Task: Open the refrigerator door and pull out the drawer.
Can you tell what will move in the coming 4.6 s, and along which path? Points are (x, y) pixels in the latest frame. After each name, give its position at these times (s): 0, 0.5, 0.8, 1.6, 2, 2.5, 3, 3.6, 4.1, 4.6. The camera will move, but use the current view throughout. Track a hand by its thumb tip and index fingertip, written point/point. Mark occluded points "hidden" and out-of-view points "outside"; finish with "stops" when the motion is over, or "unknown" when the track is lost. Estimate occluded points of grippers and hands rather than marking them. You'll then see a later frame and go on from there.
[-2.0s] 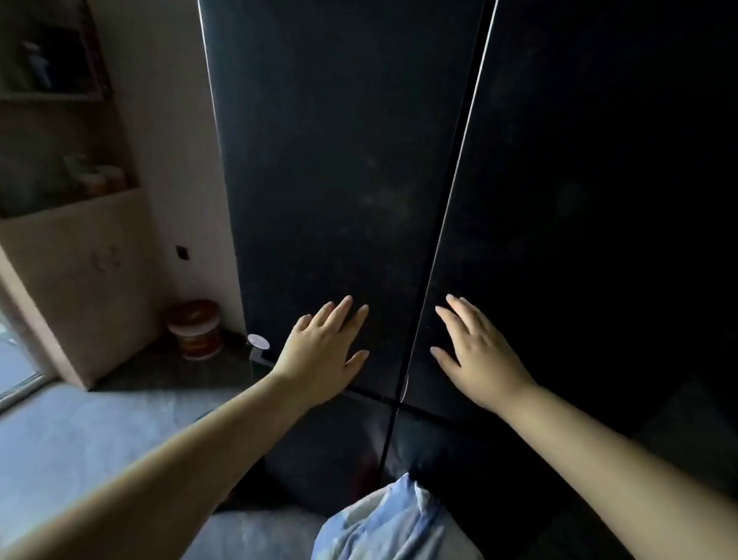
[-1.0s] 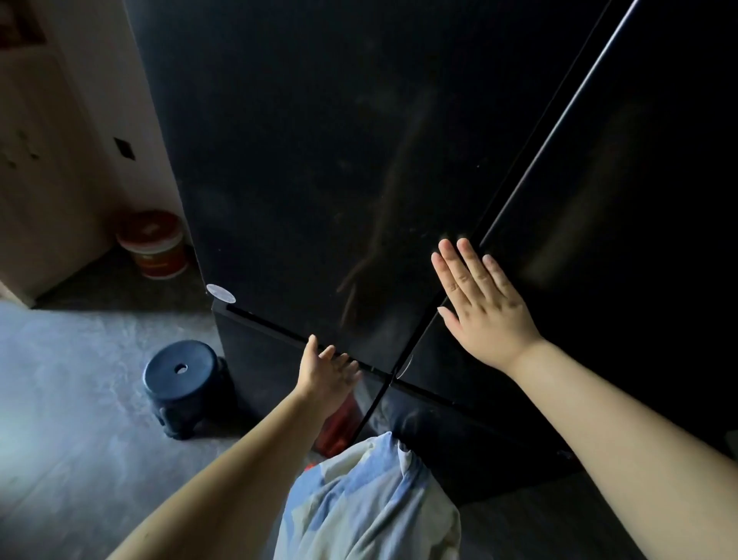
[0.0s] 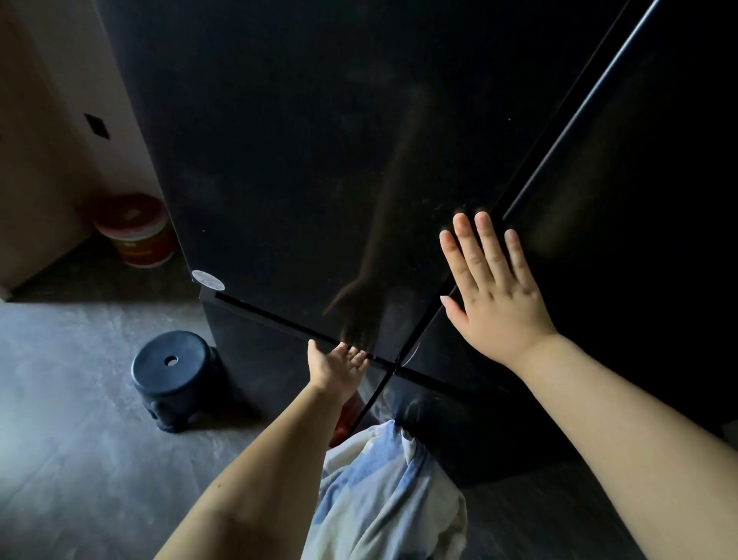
black upper-left refrigerator door: (346, 156) (330, 119) (322, 153) (306, 108) outside (174, 118) outside outside outside outside
left hand: (319, 336)/(352, 346) (315, 340)/(349, 348) (303, 351)/(340, 363) (310, 247)/(324, 240) (395, 281)/(460, 253) (247, 386)/(311, 336) (52, 503)/(95, 423) outside outside outside
right hand: (445, 286)/(451, 228) (444, 295)/(453, 229) (426, 317)/(439, 252) (397, 362)/(448, 299) (364, 393)/(420, 323) (346, 436)/(389, 360) (228, 511)/(213, 463) (85, 509)/(56, 440) (49, 472)/outside (69, 377)/(71, 305)

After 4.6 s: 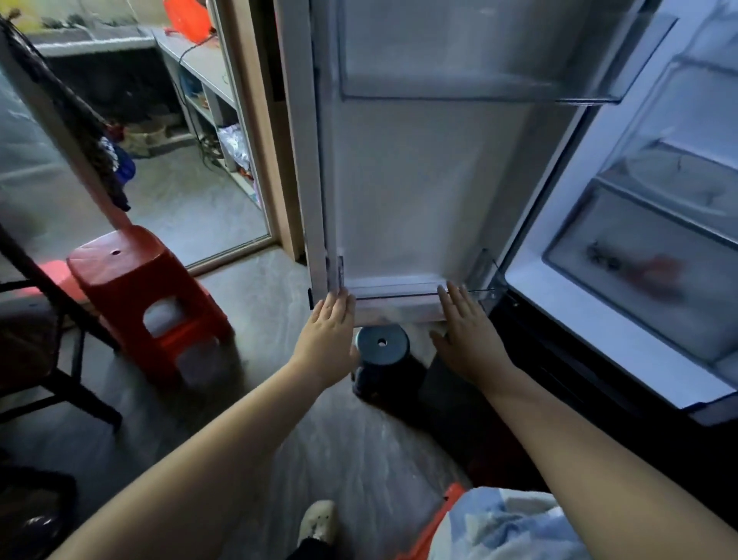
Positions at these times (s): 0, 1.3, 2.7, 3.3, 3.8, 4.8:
black upper-left refrigerator door: (432, 156) (451, 195) stops
clear-front refrigerator drawer: (646, 275) (646, 275) (652, 276) (650, 279) (637, 291) (630, 301)
left hand: (358, 336)/(350, 288) (520, 294)/(543, 270) (605, 216)/(615, 238) (595, 217)/(620, 240) (585, 226)/(609, 252) (581, 239)/(595, 267)
right hand: (429, 326)/(444, 283) (609, 271)/(642, 243) outside/(729, 282) outside/(720, 292) outside/(705, 314) outside/(697, 332)

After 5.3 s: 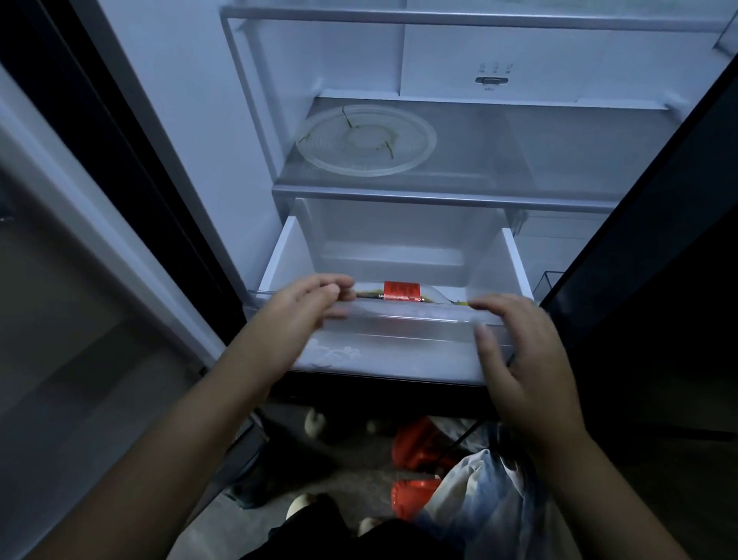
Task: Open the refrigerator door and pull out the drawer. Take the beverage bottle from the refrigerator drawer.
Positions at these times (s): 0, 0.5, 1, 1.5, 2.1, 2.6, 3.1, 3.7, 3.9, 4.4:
cola bottle with red label: (398, 296) (398, 296) (398, 296) (402, 302) (400, 305) (411, 269) (394, 132) (320, 215) (275, 277) hidden
yellow bottle cap: hidden (463, 298) (463, 298) (463, 301) (462, 306) (491, 252) outside (310, 48) (273, 88) hidden
left hand: (333, 285)/(357, 283) (376, 282)/(367, 269) (417, 295)/(437, 241) (406, 321)/(445, 272) (394, 330)/(427, 280) (409, 300)/(440, 235) (419, 194)/(373, 47) (373, 251)/(270, 131) (351, 306)/(233, 167) outside
right hand: (477, 324)/(464, 308) (456, 302)/(449, 297) (456, 304)/(448, 298) (455, 306)/(447, 300) (454, 308)/(446, 303) (458, 304)/(449, 301) (461, 302)/(450, 302) (451, 302)/(444, 289) (390, 305)/(390, 256) unknown

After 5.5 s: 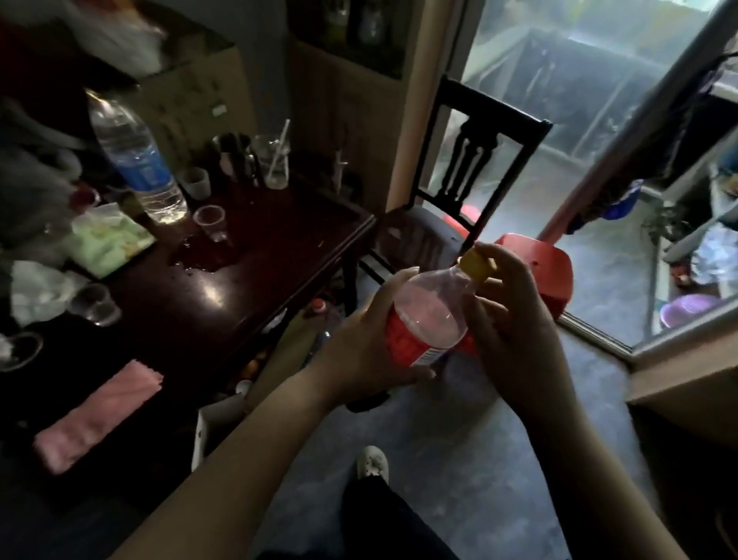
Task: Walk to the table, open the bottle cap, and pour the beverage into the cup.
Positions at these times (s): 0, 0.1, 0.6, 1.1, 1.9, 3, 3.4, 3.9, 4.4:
cola bottle with red label: (417, 329) (393, 295) (278, 243) (210, 222) (221, 181) (213, 166) (211, 170) (208, 181) (202, 182)
yellow bottle cap: (476, 264) (440, 235) (296, 180) (229, 165) (230, 141) (219, 124) (222, 127) (225, 143) (213, 131)
left hand: (432, 369)/(416, 264) (413, 338)/(386, 236) (305, 268)/(253, 200) (237, 245)/(186, 189) (245, 200)/(200, 152) (242, 195)/(198, 130) (241, 197)/(199, 137) (234, 205)/(189, 149) (229, 207)/(184, 150)
right hand: (462, 293)/(472, 246) (432, 262)/(434, 218) (303, 206)/(287, 168) (217, 171)/(223, 169) (218, 136)/(229, 140) (214, 125)/(217, 128) (209, 120)/(221, 130) (210, 133)/(227, 142) (214, 134)/(206, 130)

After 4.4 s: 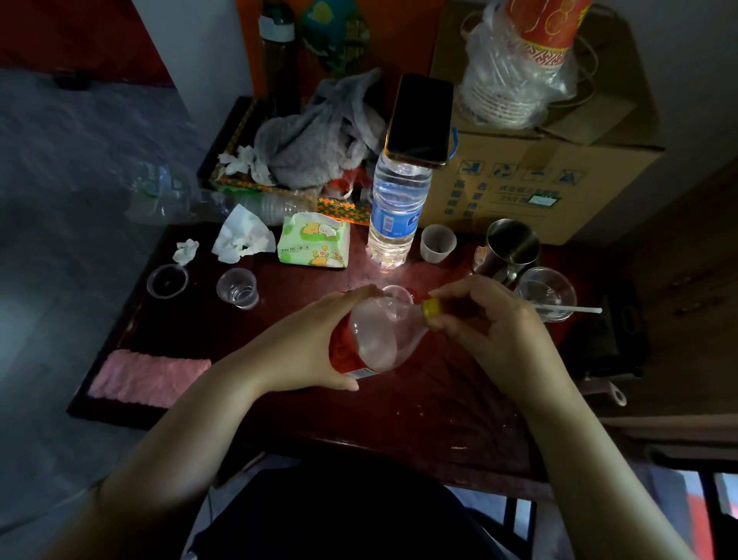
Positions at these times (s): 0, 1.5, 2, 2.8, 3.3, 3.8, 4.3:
cola bottle with red label: (362, 341) (360, 335) (361, 333) (347, 318) (343, 313) stops
yellow bottle cap: (434, 309) (431, 301) (432, 299) (489, 307) (495, 324) (501, 330) (504, 332)
left hand: (359, 389)/(383, 293) (359, 384)/(381, 283) (358, 380)/(380, 282) (348, 364)/(357, 271) (343, 358)/(357, 267) (341, 352)/(356, 265) (339, 352)/(357, 266)
right hand: (428, 318)/(431, 298) (428, 314)/(420, 280) (429, 306)/(425, 286) (477, 316)/(477, 295) (484, 336)/(484, 315) (488, 341)/(488, 320) (493, 342)/(493, 321)

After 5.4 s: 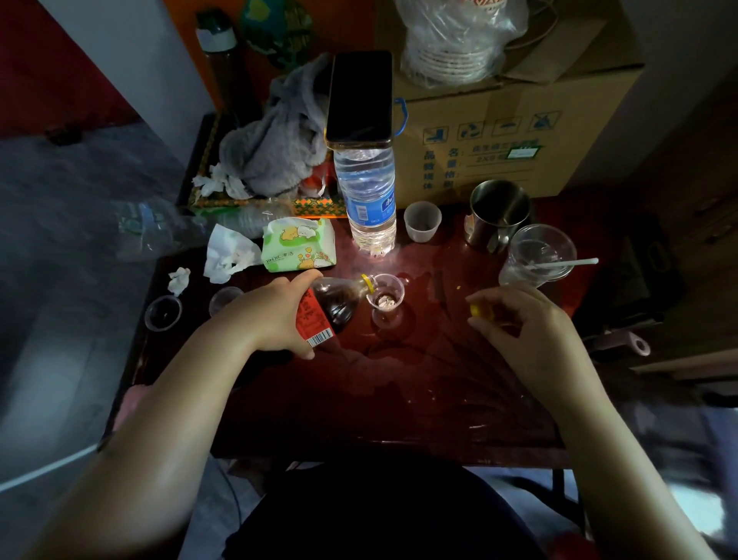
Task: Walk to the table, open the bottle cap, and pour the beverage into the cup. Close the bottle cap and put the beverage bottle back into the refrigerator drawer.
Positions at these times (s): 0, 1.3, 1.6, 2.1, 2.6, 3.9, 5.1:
cola bottle with red label: (317, 314) (322, 329) (340, 343) (305, 408) outside hidden hidden
yellow bottle cap: (480, 309) (456, 313) (416, 290) (342, 349) outside hidden hidden
left hand: (317, 358)/(323, 270) (335, 376)/(325, 280) (358, 388)/(340, 290) (335, 452)/(291, 355) outside unknown
right hand: (468, 324)/(466, 301) (449, 326)/(443, 304) (414, 306)/(402, 278) (352, 357)/(324, 339) outside unknown

